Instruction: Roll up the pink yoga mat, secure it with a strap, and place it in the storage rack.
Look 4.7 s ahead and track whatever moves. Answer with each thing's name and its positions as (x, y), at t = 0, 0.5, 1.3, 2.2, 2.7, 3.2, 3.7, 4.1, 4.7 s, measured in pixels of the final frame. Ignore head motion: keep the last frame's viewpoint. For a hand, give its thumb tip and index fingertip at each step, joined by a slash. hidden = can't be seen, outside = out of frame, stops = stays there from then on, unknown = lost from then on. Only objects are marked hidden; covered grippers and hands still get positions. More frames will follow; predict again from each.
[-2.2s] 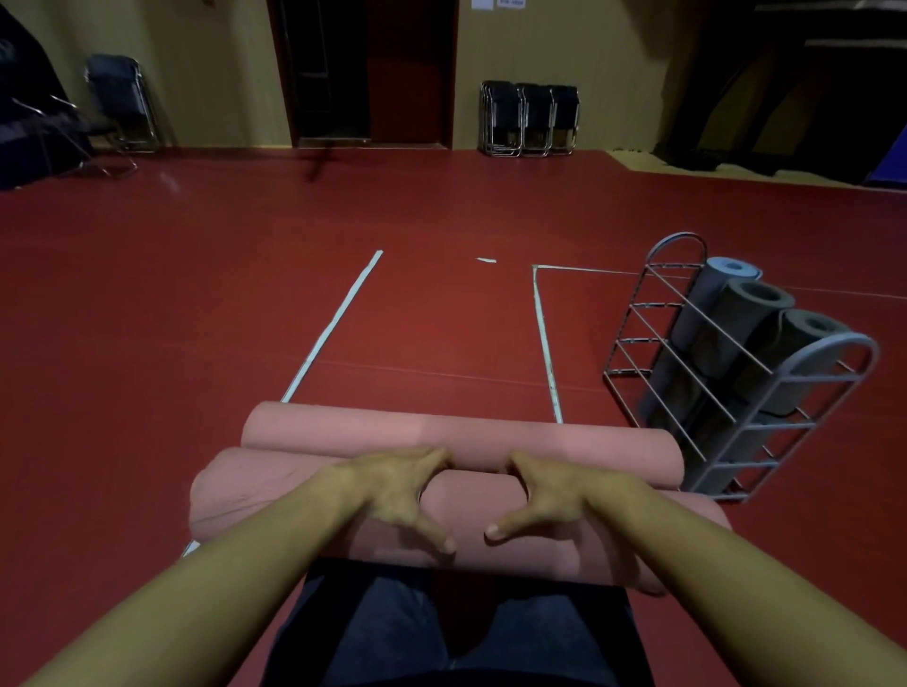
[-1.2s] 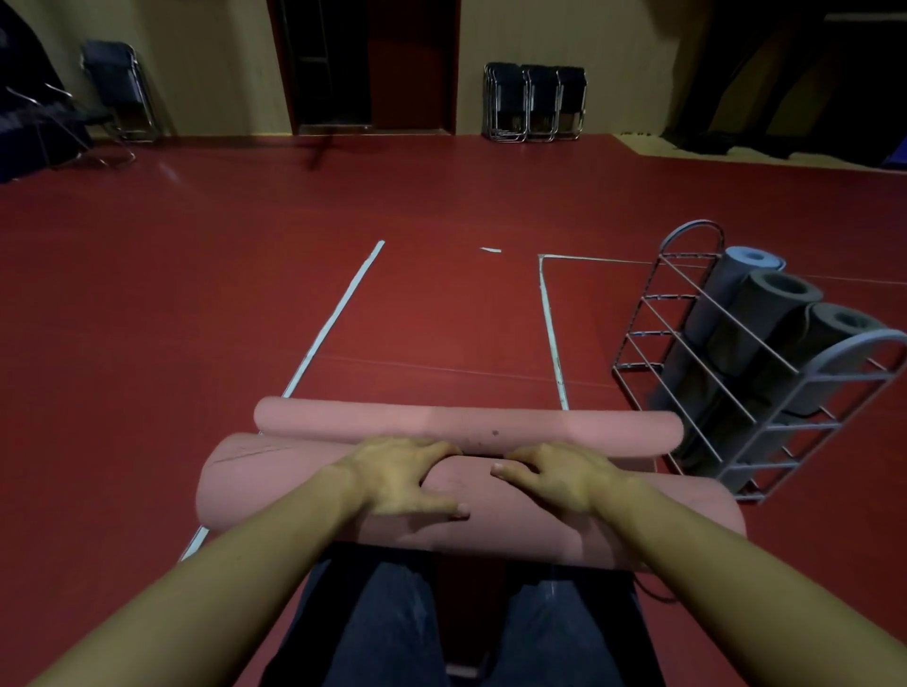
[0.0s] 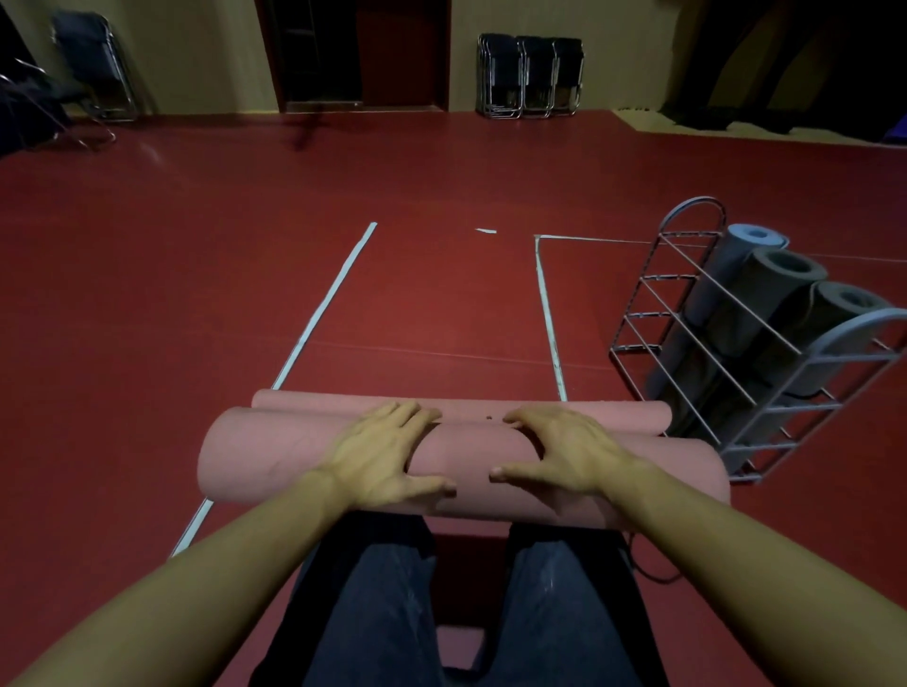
pink yoga mat: (465, 466) (463, 460) (475, 568) (465, 517) (466, 500) (466, 484) (466, 468) (465, 464) (464, 457)
left hand: (453, 481)/(436, 418) (440, 502)/(433, 414) (428, 618)/(448, 503) (456, 536)/(440, 440) (472, 477)/(435, 446) (465, 440)/(431, 442) (467, 418)/(440, 425) (473, 410)/(450, 427) (465, 394)/(443, 413)
right hand: (492, 472)/(502, 426) (508, 505)/(507, 420) (545, 619)/(514, 518) (521, 473)/(525, 469) (506, 459)/(531, 459) (497, 439)/(527, 442) (488, 412)/(519, 435) (480, 432)/(498, 430) (490, 449)/(492, 437)

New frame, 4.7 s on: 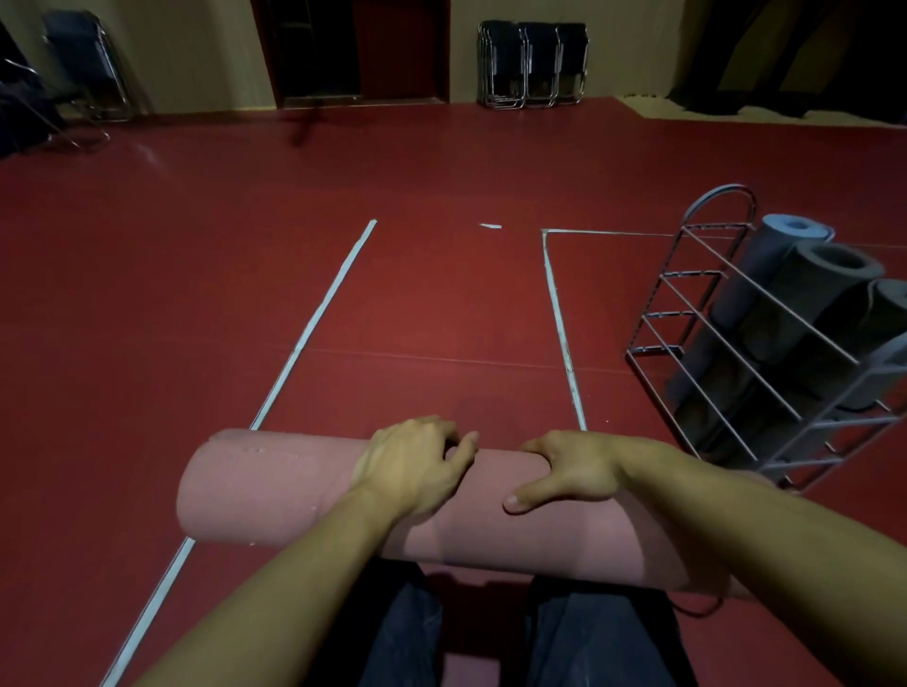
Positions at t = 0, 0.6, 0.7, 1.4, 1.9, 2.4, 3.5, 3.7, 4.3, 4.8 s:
pink yoga mat: (475, 510) (470, 465) (470, 460) (510, 414) (506, 438) (473, 488) (461, 526) (453, 533) (448, 541) (446, 548)
left hand: (475, 432)/(448, 452) (366, 411)/(320, 395) (377, 407)/(316, 394) (487, 412)/(448, 387) (432, 400)/(491, 422) (414, 410)/(466, 433) (445, 415)/(436, 424) (437, 420)/(434, 427) (453, 471)/(414, 456) (445, 483)/(393, 449)
right hand: (507, 506)/(507, 482) (516, 482)/(528, 455) (508, 471)/(524, 436) (505, 346)/(499, 394) (515, 409)/(507, 453) (525, 356)/(474, 408) (481, 413)/(487, 415) (476, 417)/(466, 422) (468, 429)/(474, 429) (456, 451)/(453, 446)

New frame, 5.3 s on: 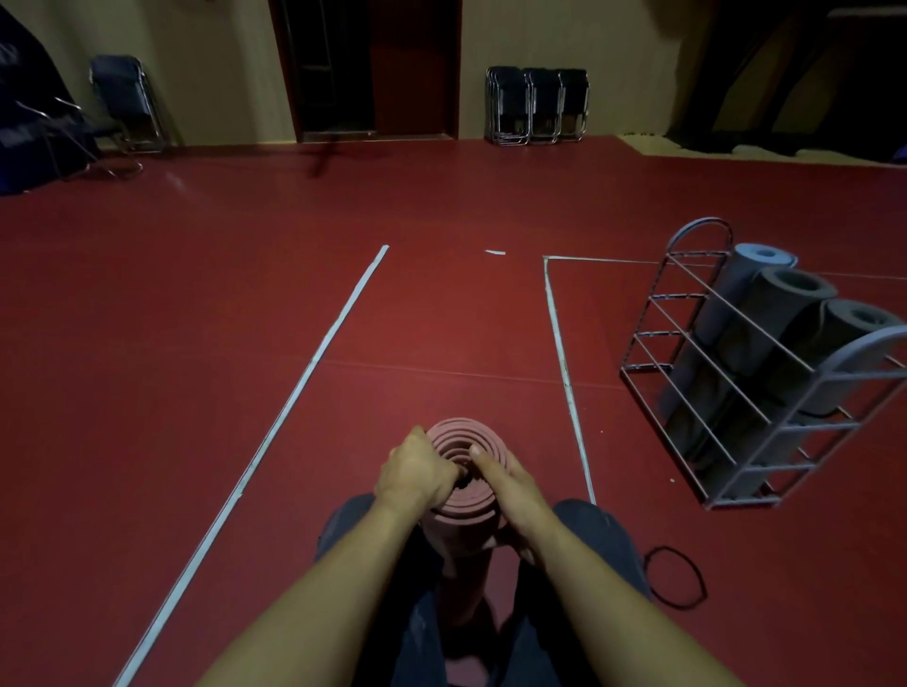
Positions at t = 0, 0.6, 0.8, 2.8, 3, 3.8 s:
pink yoga mat: (465, 518) (493, 426) (508, 390) (571, 453) (572, 446) (524, 392)
black elastic loop strap: (675, 577) (675, 577) (675, 577) (657, 572) (614, 537) (604, 343)
left hand: (466, 471)/(424, 445) (478, 425)/(461, 387) (504, 423)/(478, 382) (567, 511)/(568, 515) (559, 485)/(564, 495) (526, 338)/(529, 341)
right hand: (468, 441)/(475, 441) (530, 390)/(502, 405) (536, 384)/(491, 414) (631, 595)/(624, 584) (618, 536)/(611, 528) (546, 332)/(555, 369)

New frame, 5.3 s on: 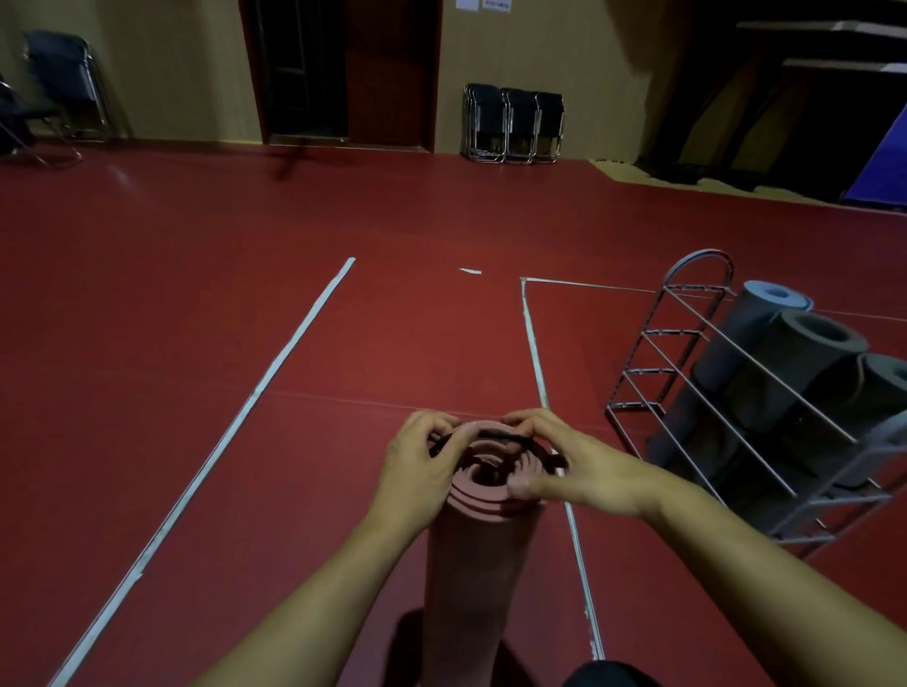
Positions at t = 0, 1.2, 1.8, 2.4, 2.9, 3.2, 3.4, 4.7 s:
pink yoga mat: (478, 550) (479, 543) (471, 550) (472, 532) (469, 540) (439, 545) (444, 557) (455, 551)
black elastic loop strap: (499, 441) (489, 479) (473, 521) (470, 536) (467, 568) (459, 576) (457, 602) (454, 598)
left hand: (466, 427)/(454, 446) (454, 484)/(446, 508) (414, 462)/(423, 479) (415, 507)/(422, 535) (411, 531)/(419, 517) (398, 539)/(385, 519) (387, 510)/(385, 497) (398, 480)/(408, 474)
right hand: (506, 480)/(502, 448) (515, 477)/(532, 460) (530, 455)/(518, 474) (524, 514)/(512, 530) (500, 530)/(503, 480) (497, 476)/(466, 488) (505, 467)/(471, 484) (531, 462)/(510, 456)

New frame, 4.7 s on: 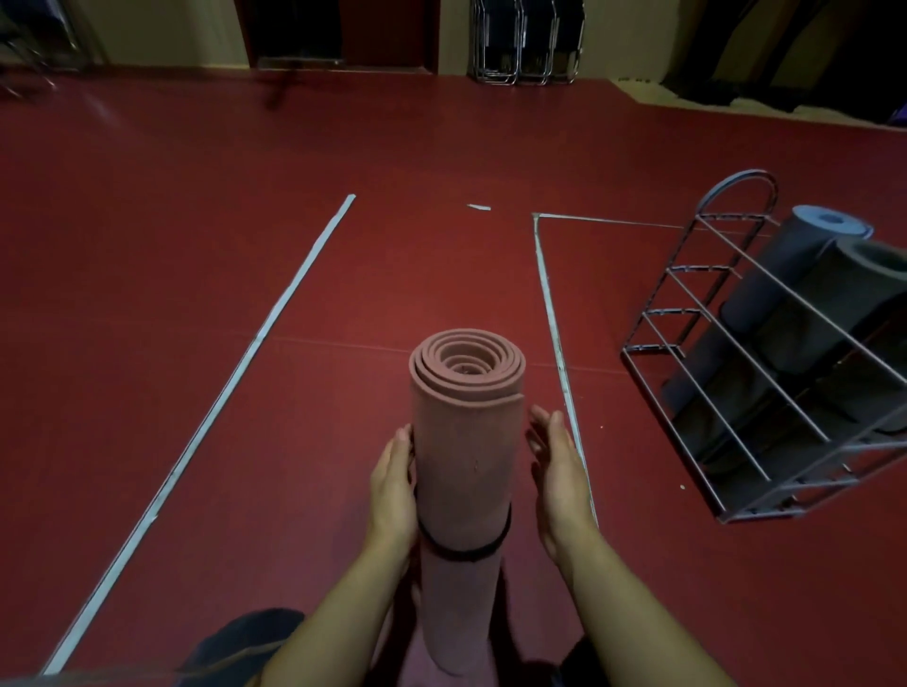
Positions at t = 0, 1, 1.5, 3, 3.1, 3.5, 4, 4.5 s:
pink yoga mat: (465, 503) (601, 117) outside outside outside outside outside (868, 5)
black elastic loop strap: (465, 551) (608, 163) outside outside outside outside outside (859, 12)
left hand: (402, 430)/(414, 423) outside/(563, 54) unknown
right hand: (550, 411)/(525, 404) outside/(622, 58) outside outside outside outside outside outside

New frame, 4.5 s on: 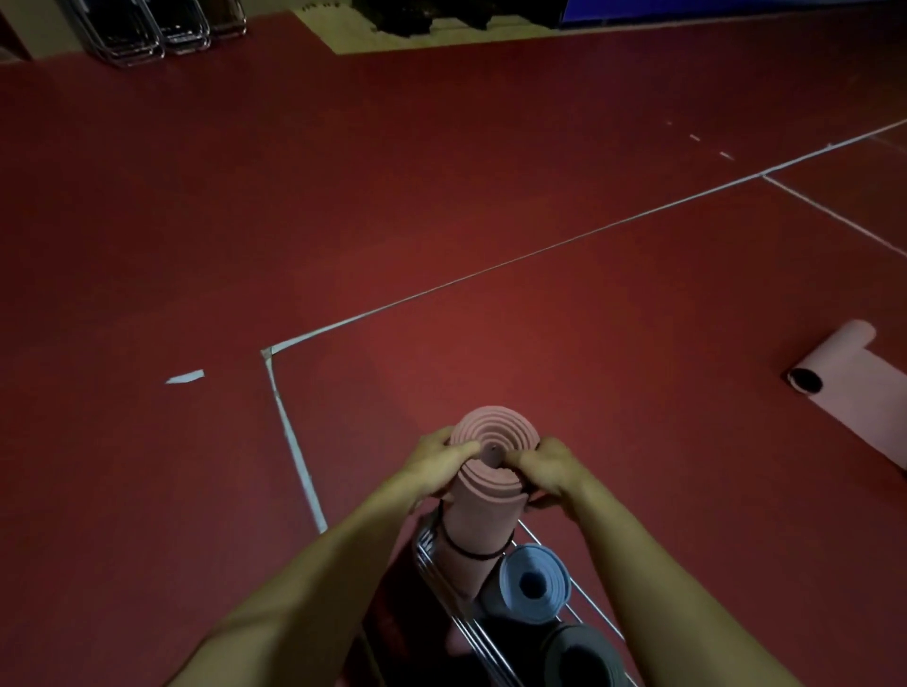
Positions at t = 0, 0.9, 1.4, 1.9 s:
pink yoga mat: (482, 507) (503, 533) (485, 539) (480, 532)
left hand: (482, 447)/(480, 439) (500, 521)/(492, 501) (477, 538)/(462, 501) (475, 515)/(456, 533)
right hand: (500, 460)/(515, 477) (510, 517)/(520, 526) (491, 523)/(502, 513) (498, 516)/(504, 517)

